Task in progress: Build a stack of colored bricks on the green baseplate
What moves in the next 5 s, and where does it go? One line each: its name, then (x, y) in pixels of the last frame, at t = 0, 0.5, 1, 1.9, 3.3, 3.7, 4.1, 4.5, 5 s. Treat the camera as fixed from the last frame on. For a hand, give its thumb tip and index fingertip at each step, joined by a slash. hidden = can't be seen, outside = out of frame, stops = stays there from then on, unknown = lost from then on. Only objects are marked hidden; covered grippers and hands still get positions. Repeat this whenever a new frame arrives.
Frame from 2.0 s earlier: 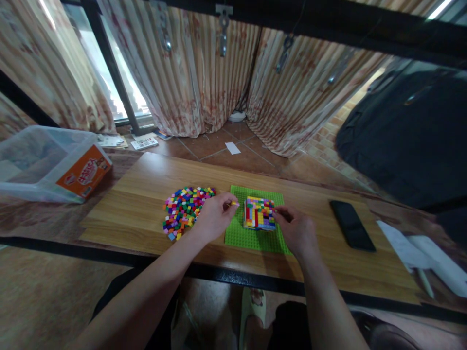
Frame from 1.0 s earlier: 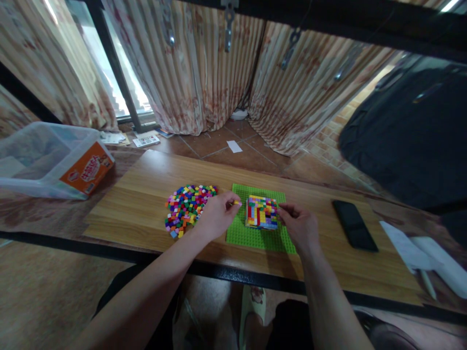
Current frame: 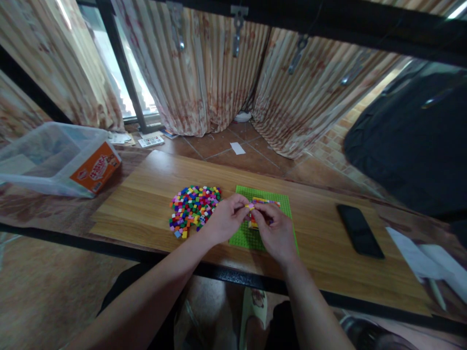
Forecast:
small pink brick: (250, 206) (250, 207) (259, 205) (264, 209) (262, 209) hidden hidden hidden hidden
small pink brick: hidden hidden (248, 208) (259, 232) (258, 230) (257, 224) (254, 212) (254, 209) (258, 207)
left hand: (251, 209)/(252, 211) (251, 209)/(249, 212) (247, 211)/(250, 209) (261, 232)/(269, 216) (259, 229)/(267, 216) (256, 223)/(263, 213) (254, 215)/(258, 214) (255, 215)/(255, 216) (249, 215)/(252, 216)
right hand: (254, 211)/(249, 209) (253, 211)/(248, 211) (263, 208)/(258, 207) (267, 212)/(262, 213) (270, 213)/(260, 211) (270, 214)/(260, 210) (260, 211)/(254, 208) (258, 212)/(251, 214) (262, 211)/(256, 211)

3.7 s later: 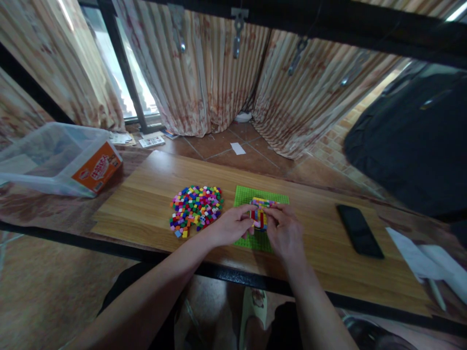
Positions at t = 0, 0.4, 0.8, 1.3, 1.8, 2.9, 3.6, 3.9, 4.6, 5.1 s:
small pink brick: (257, 224) (254, 211) (254, 209) (258, 206) (260, 210) (260, 209) hidden hidden hidden hidden
left hand: (256, 222)/(263, 213) (254, 215)/(258, 213) (255, 215)/(255, 216) (249, 215)/(252, 216) (249, 218)/(260, 210) (250, 220)/(262, 211) (246, 216)/(256, 212) (246, 214)/(256, 210) (251, 211)/(257, 215) (255, 212)/(255, 220)
right hand: (270, 213)/(260, 209) (260, 211)/(254, 208) (258, 212)/(251, 213) (262, 210)/(256, 210) (263, 211)/(258, 210) (269, 214)/(259, 210) (268, 214)/(259, 210) (266, 211)/(258, 206) (251, 215)/(248, 212) (253, 216)/(247, 214)

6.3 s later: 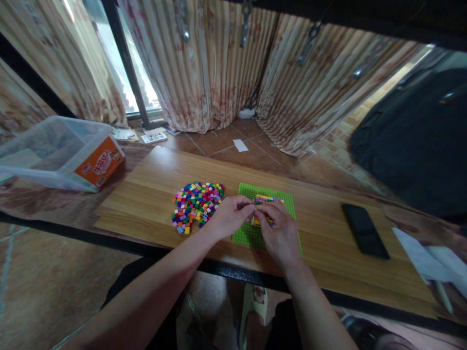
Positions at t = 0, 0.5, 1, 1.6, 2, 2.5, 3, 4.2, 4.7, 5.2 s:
small yellow brick: (255, 207) (266, 205) (262, 204) (261, 205) stops
left hand: (256, 209)/(257, 212) (249, 208)/(256, 209) (252, 213)/(259, 209) (253, 215)/(259, 213) (253, 216)/(259, 210) (253, 217)/(257, 212) (253, 218)/(256, 211) (244, 207)/(246, 210) (206, 175)/(213, 173) (204, 177)/(213, 175)
right hand: (258, 211)/(253, 210) (270, 207)/(265, 204) (263, 207)/(260, 204) (264, 206)/(260, 204) (266, 205)/(262, 204) (266, 204)/(262, 205) (266, 205)/(262, 205) (267, 203)/(264, 203) (203, 222)/(203, 211) (201, 220)/(201, 214)

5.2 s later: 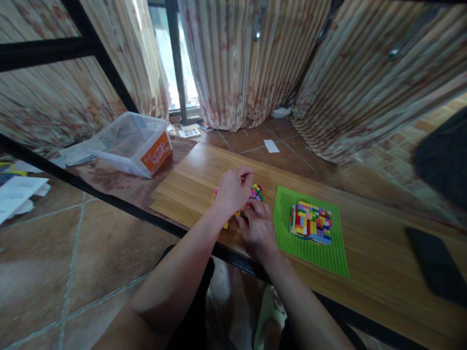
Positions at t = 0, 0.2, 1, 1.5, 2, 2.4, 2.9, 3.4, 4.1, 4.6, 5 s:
small yellow brick: (226, 226) (226, 226) hidden hidden (281, 210) (312, 211) (304, 214) (308, 212) (304, 212) stops
left hand: (249, 175)/(256, 174) (250, 175)/(257, 175) (249, 175)/(256, 175) (253, 177)/(259, 177) (266, 189)/(273, 189) (282, 207)/(289, 208) (290, 219)/(297, 219) (292, 223)/(299, 222) (293, 225)/(298, 223) (293, 225)/(298, 222) (280, 207)/(283, 213)
right hand: (239, 217)/(238, 210) (241, 214)/(238, 212) (228, 225)/(225, 225) (231, 223)/(226, 223) (281, 213)/(275, 209) (313, 213)/(308, 210) (305, 216)/(302, 214) (311, 214)/(308, 213) (306, 208)/(311, 204) (305, 209)/(309, 204) (337, 208)/(329, 205)

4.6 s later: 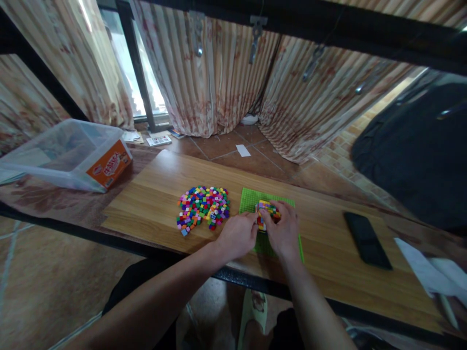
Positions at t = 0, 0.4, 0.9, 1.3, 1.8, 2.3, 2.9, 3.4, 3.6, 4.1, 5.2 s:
small purple brick: hidden hidden (211, 228) (213, 229) (212, 227) (234, 211) (256, 206) (269, 213) stops
small purple brick: hidden hidden hidden hidden hidden (231, 211) hidden hidden hidden hidden (243, 211)
left hand: (255, 225)/(260, 221) (243, 209)/(247, 214) (222, 187)/(228, 187) (220, 187)/(226, 189) (222, 190)/(228, 193) (236, 203)/(236, 214) (240, 210)/(245, 213) (248, 214)/(249, 219) (248, 215)/(249, 220) (248, 215)/(249, 221) (245, 217)/(252, 215)
right hand: (264, 208)/(269, 204) (286, 204)/(282, 203) (219, 230)/(214, 228) (210, 232)/(214, 227) (214, 229)/(212, 229) (234, 215)/(231, 214) (258, 214)/(254, 211) (272, 216)/(270, 215) (269, 217)/(269, 214) (268, 216)/(269, 214) (281, 210)/(279, 206)

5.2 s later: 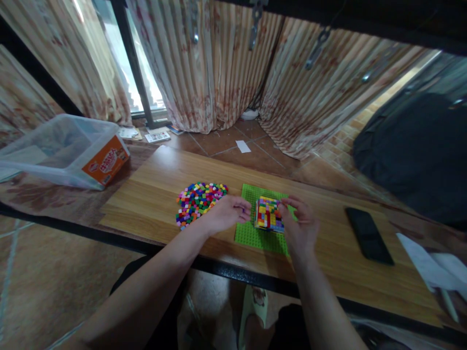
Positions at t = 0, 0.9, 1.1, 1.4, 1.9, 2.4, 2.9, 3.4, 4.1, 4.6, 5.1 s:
small purple brick: (243, 207) (250, 210) (252, 207) (268, 206) (272, 211) (271, 212) (271, 212) (272, 212) hidden hidden hidden
small light blue brick: hidden hidden hidden hidden hidden hidden hidden (183, 229) (183, 229) (189, 229) (202, 223)
left hand: (245, 214)/(252, 212) (251, 211)/(260, 207) (254, 211)/(260, 209) (250, 207)/(255, 206) (250, 212)/(254, 213) (251, 213)/(254, 214) (252, 216)/(256, 219) (252, 211)/(255, 212) (196, 162)/(199, 162) (197, 168)/(201, 166) (202, 169)/(204, 168)
right hand: (282, 206)/(280, 202) (254, 212)/(250, 211) (255, 213)/(251, 211) (273, 209)/(270, 207) (275, 213)/(273, 214) (274, 212)/(274, 213) (270, 212)/(276, 208) (280, 208)/(283, 204) (195, 233)/(192, 232) (189, 228)/(188, 229) (202, 225)/(201, 224)

